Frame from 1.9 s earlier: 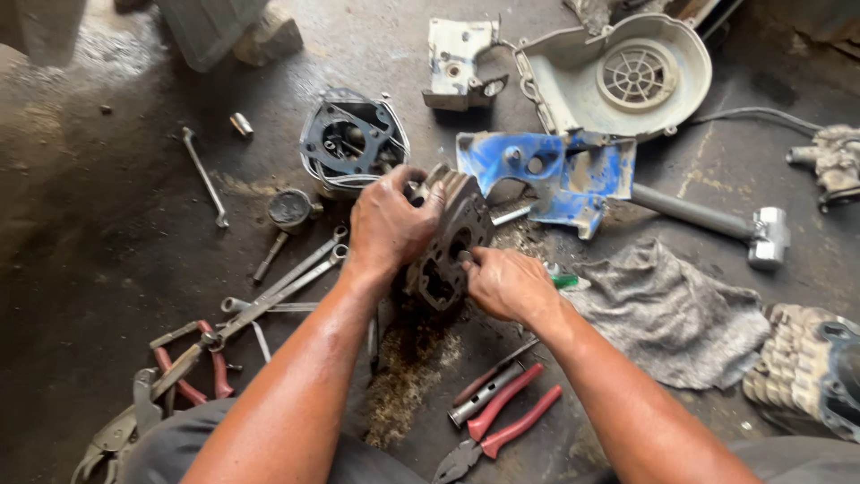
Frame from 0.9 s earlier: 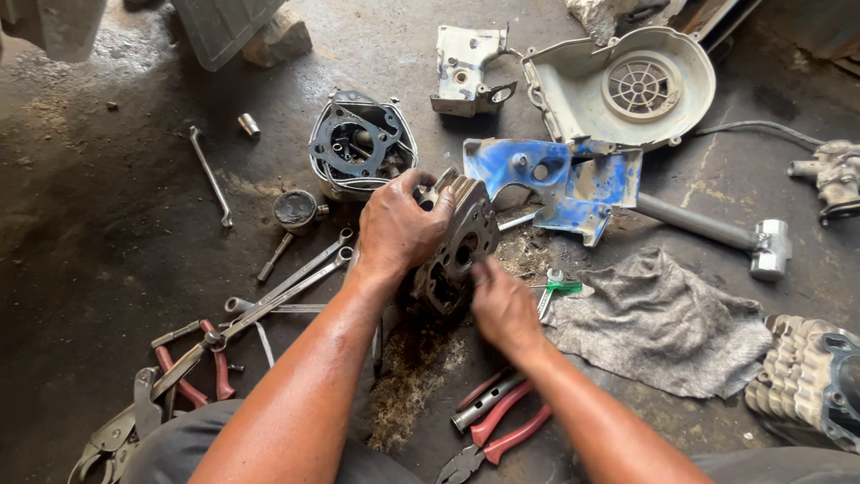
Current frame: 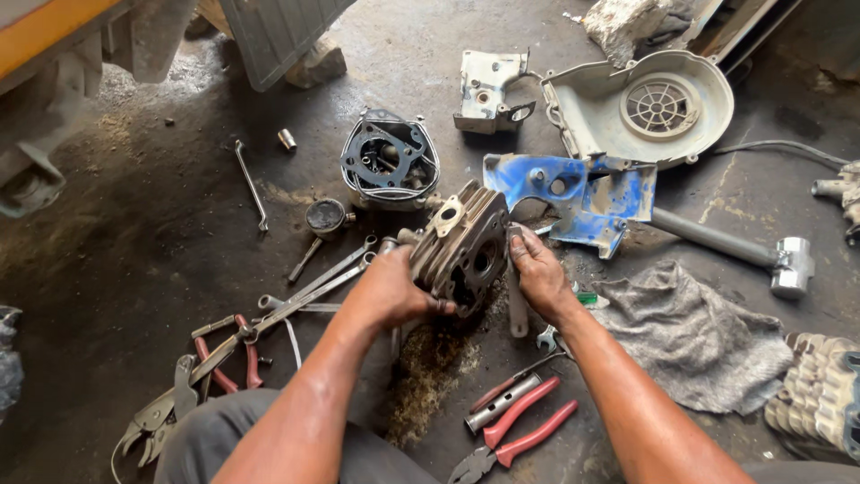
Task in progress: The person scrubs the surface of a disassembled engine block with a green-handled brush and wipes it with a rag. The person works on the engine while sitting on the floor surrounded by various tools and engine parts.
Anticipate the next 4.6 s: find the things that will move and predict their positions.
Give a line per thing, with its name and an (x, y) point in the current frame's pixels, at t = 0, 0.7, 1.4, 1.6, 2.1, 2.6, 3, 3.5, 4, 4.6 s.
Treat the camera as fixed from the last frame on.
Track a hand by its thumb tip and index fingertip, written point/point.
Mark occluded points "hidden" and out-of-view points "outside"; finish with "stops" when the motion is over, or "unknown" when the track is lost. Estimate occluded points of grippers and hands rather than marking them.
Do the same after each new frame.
flat steel scraper blade: (516, 289) (501, 243) (499, 244) (497, 247) (495, 250) (493, 252) (491, 254) (501, 253) (510, 252) (545, 298)
left hand: (455, 312)/(416, 261) (462, 200)/(429, 177) (482, 213)/(451, 193) (481, 211)/(451, 188) (478, 213)/(448, 193) (476, 212)/(445, 193) (473, 217)/(443, 195) (472, 214)/(446, 197) (478, 214)/(448, 196) (480, 212)/(451, 192)
right hand: (514, 237)/(499, 229) (504, 255)/(509, 268) (508, 254)/(519, 271) (502, 256)/(514, 266) (502, 253)/(513, 260) (500, 253)/(506, 256) (491, 259)/(490, 267) (490, 257)/(500, 260) (508, 267)/(505, 245) (551, 332)/(565, 326)

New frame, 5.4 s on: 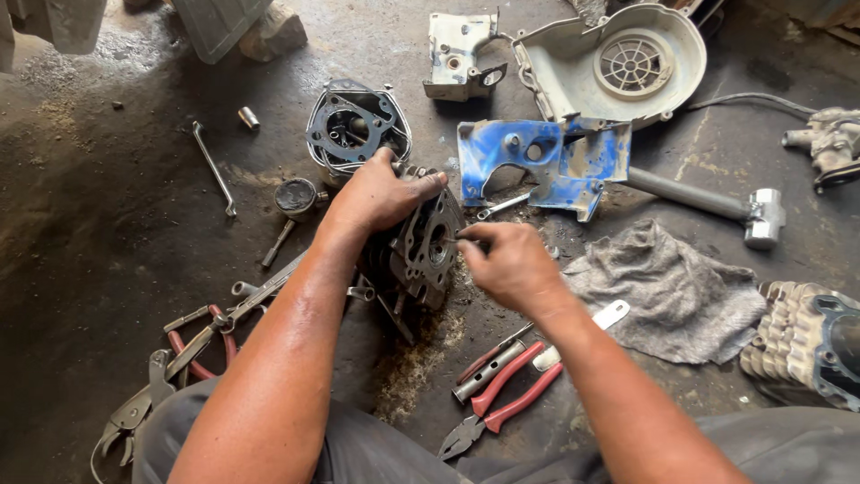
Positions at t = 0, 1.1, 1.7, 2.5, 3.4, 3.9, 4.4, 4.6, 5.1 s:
small green-handled tool: (473, 242) (458, 231) hidden hidden hidden hidden hidden hidden hidden
left hand: (446, 182)/(382, 150) (442, 181)/(393, 157) (440, 181)/(402, 156) (436, 180)/(398, 156) (438, 181)/(392, 151) (438, 178)/(382, 143) (435, 176)/(391, 146) stops
right hand: (465, 247)/(463, 239) (466, 243)/(460, 222) (457, 226)/(455, 229) (448, 235)/(451, 237) (445, 231)/(442, 228) (445, 242)/(447, 236) (441, 229)/(449, 233) (443, 236)/(448, 244) (458, 244)/(448, 245)

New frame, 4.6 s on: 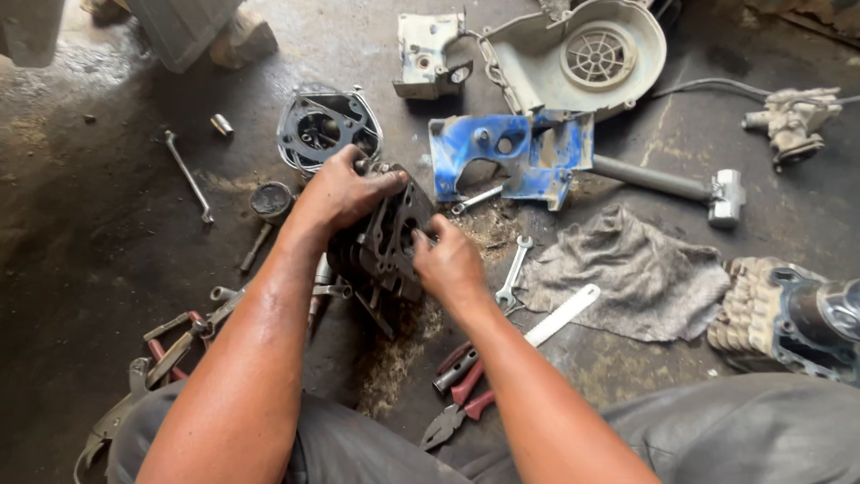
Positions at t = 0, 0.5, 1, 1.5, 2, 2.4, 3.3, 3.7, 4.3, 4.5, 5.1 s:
small green-handled tool: hidden hidden hidden (424, 234) (427, 240) (420, 233) (447, 255) (450, 257) (427, 246) (419, 242) (441, 251)
left hand: (403, 179)/(363, 153) (403, 178)/(365, 154) (404, 180)/(367, 158) (406, 179)/(369, 150) (399, 179)/(370, 163) (407, 182)/(361, 153) (401, 194)/(379, 168) stops

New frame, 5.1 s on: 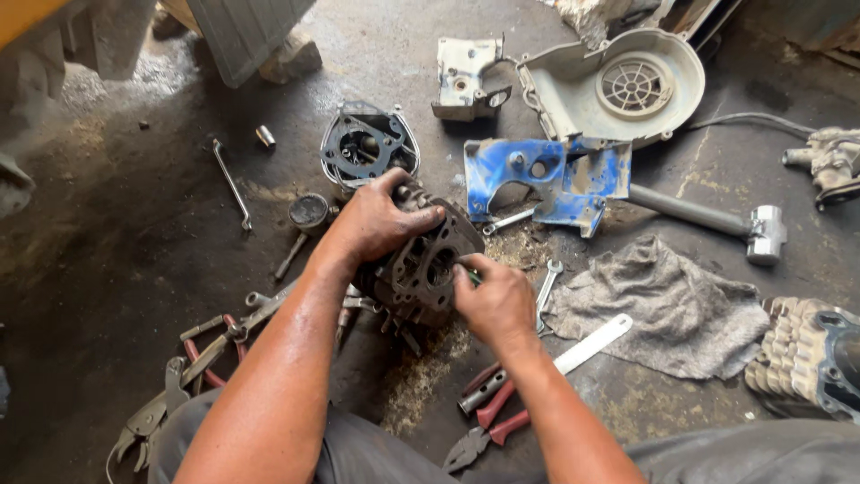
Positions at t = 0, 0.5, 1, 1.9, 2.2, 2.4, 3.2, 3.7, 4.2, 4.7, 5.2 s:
small green-handled tool: (470, 276) (461, 272) (466, 268) hidden hidden hidden hidden (446, 274) hidden hidden hidden
right hand: (457, 270)/(455, 269) (451, 269)/(456, 262) (451, 269)/(449, 270) (450, 265)/(458, 267) (444, 264)/(451, 265) (447, 264)/(452, 266) (449, 276)/(454, 270) (440, 269)/(443, 269) (453, 267)/(466, 268) (446, 257)/(446, 273) (442, 285)/(451, 278)

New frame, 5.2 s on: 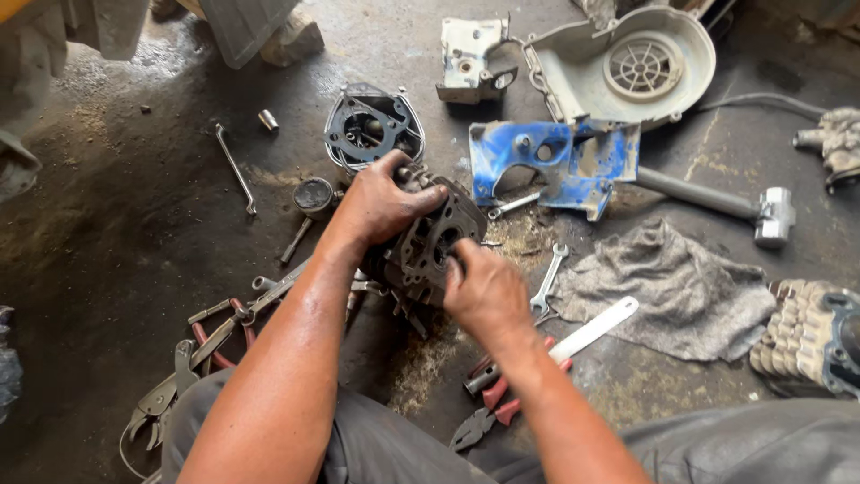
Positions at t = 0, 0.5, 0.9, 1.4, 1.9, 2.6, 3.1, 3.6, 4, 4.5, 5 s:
small green-handled tool: hidden (458, 244) (478, 241) (452, 247) (463, 252) (480, 247) (472, 243) (481, 242) (488, 242) (473, 244) (466, 243)
right hand: (450, 262)/(458, 256) (442, 252)/(454, 241) (447, 236)/(459, 245) (443, 248)/(443, 246) (443, 257)/(447, 249) (484, 255)/(477, 240) (469, 244)/(465, 238) (464, 246)/(458, 241) (471, 241)/(476, 251) (458, 240)/(461, 250) (455, 238)/(463, 239)

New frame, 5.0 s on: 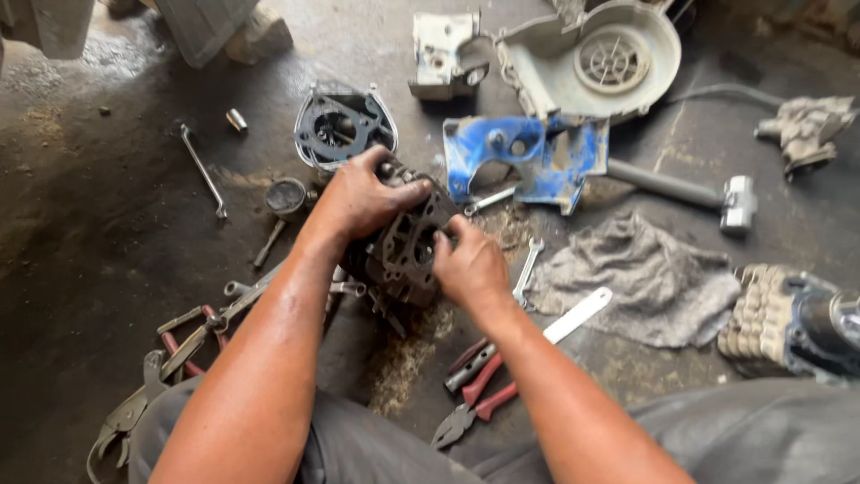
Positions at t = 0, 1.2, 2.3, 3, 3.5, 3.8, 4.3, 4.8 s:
dark finned cylinder head: (403, 237) (403, 242) (420, 244) (402, 228) stops
small green-handled tool: (449, 238) hidden (474, 219) (469, 206) (471, 200) (463, 212) (470, 201) (465, 217)
left hand: (431, 191)/(397, 165) (436, 189)/(403, 169) (431, 227)/(393, 222) (421, 173)/(398, 172) (430, 173)/(403, 179) (429, 169)/(401, 173) (423, 168)/(400, 177) (418, 163)/(397, 173)
right hand: (437, 233)/(445, 234) (441, 240)/(446, 237) (485, 214)/(468, 218) (460, 200)/(459, 198) (470, 199)/(470, 198) (464, 210)/(459, 212) (458, 200)/(478, 188) (448, 220)/(448, 211)

